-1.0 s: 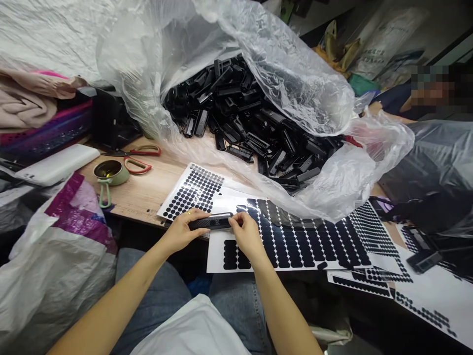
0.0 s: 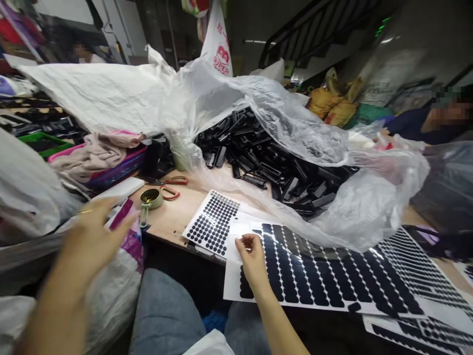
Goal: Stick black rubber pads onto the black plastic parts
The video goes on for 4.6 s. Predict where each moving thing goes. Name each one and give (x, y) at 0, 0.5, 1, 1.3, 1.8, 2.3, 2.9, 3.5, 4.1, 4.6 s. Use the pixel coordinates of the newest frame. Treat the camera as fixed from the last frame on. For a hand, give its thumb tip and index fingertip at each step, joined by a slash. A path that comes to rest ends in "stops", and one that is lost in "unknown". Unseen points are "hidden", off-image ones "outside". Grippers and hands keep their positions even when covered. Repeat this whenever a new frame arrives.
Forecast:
black plastic part: hidden (256, 177) (256, 177) (256, 169) (215, 213) (202, 222) (188, 237) (181, 255) (220, 216) (232, 226)
black plastic part: hidden hidden hidden hidden (201, 230) (187, 239) (177, 248) hidden hidden hidden
right hand: (239, 238)/(243, 238) (271, 255)/(271, 262) (268, 245)/(266, 253) (269, 244)/(267, 251) (238, 215)/(238, 217) (227, 209)/(227, 215) (201, 228)/(201, 235) (189, 245)/(195, 226) (232, 213)/(238, 208) (260, 229)/(260, 229)

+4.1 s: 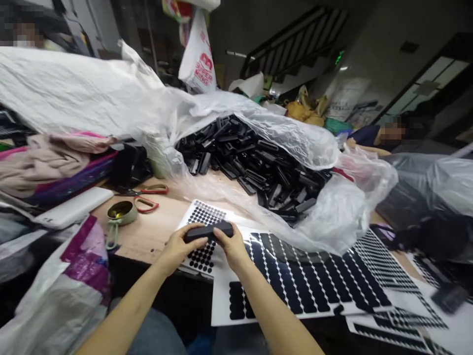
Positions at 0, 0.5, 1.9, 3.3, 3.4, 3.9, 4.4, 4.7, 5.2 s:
black plastic part: (208, 232) (220, 242) (217, 244) (173, 213) stops
black plastic part: hidden hidden hidden (198, 248) (196, 248) (194, 250) (212, 255) (216, 256) (216, 257)
left hand: (206, 239)/(204, 224) (214, 249)/(211, 236) (214, 252)/(212, 238) (198, 257)/(196, 233) (197, 258)/(196, 234) (196, 259)/(196, 237) (207, 264)/(210, 241) (210, 267)/(216, 248) (211, 267)/(216, 249)
right hand: (221, 227)/(226, 221) (250, 241)/(249, 241) (221, 245)/(219, 250) (218, 231)/(217, 235) (212, 239)/(211, 243) (205, 245)/(203, 249) (246, 247)/(251, 244) (249, 247)/(252, 246) (235, 253)/(237, 259)

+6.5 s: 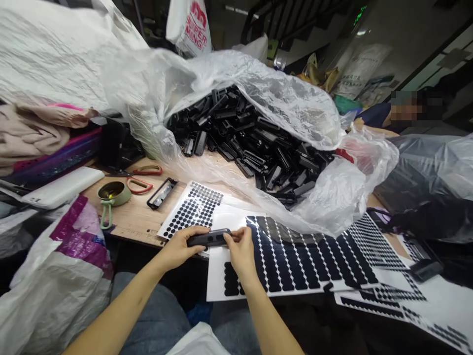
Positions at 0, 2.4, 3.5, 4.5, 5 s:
black plastic part: hidden (187, 145) (191, 221) (213, 228) (220, 227)
large white sheet of oblong black rubber pads: (288, 254) (287, 242) (287, 235) stops
left hand: (205, 246)/(211, 231) (199, 144)/(192, 146) (180, 218)/(181, 215) (217, 231)/(213, 220) (217, 232)/(215, 220)
right hand: (229, 233)/(234, 234) (273, 266)/(260, 250) (221, 212)/(220, 213) (225, 226)/(222, 228) (250, 208)/(253, 207)

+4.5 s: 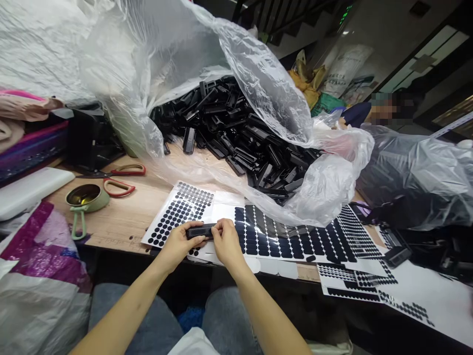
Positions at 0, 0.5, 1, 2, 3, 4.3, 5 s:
pair of black plastic parts: hidden hidden hidden hidden hidden (251, 157) (193, 211)
left hand: (207, 235)/(202, 224) (207, 237)/(204, 224) (208, 237)/(204, 223) (207, 240)/(207, 225) (207, 241)/(206, 227) (247, 160)/(249, 152) (190, 212)/(188, 200)
right hand: (215, 229)/(213, 232) (241, 209)/(244, 207) (244, 209)/(244, 208) (210, 233)/(208, 237) (207, 233)/(212, 233) unknown

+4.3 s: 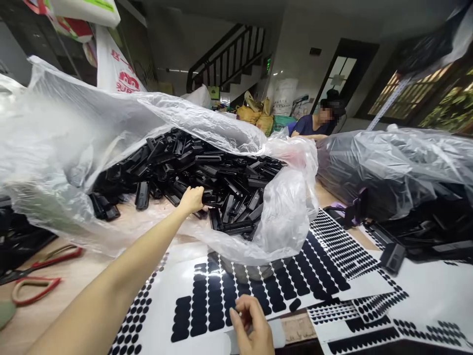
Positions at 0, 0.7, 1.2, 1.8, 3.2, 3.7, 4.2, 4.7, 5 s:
pair of black plastic parts: (207, 198) (115, 306) (125, 319) (117, 330) (134, 317) (119, 331) (119, 331) (120, 330) (123, 316)
left hand: (203, 203)/(204, 194) (106, 312)/(115, 287) (111, 329)/(120, 306) (117, 339)/(123, 313) (124, 331)/(126, 305) (125, 339)/(131, 306) (123, 340)/(130, 308) (121, 340)/(129, 308) (111, 328)/(113, 302)

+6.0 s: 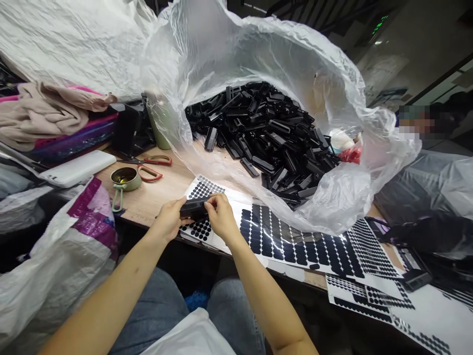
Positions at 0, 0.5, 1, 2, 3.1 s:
pair of black plastic parts: (196, 207) (200, 211) (209, 208) (207, 214) (205, 215)
left hand: (188, 196)/(192, 200) (192, 198)/(194, 204) (206, 212)/(200, 201) (206, 219)/(203, 207) (205, 220)/(205, 209)
right hand: (210, 202)/(208, 206) (210, 206)/(210, 210) (233, 206)/(235, 204) (210, 212)/(209, 216) (209, 213)/(207, 217)

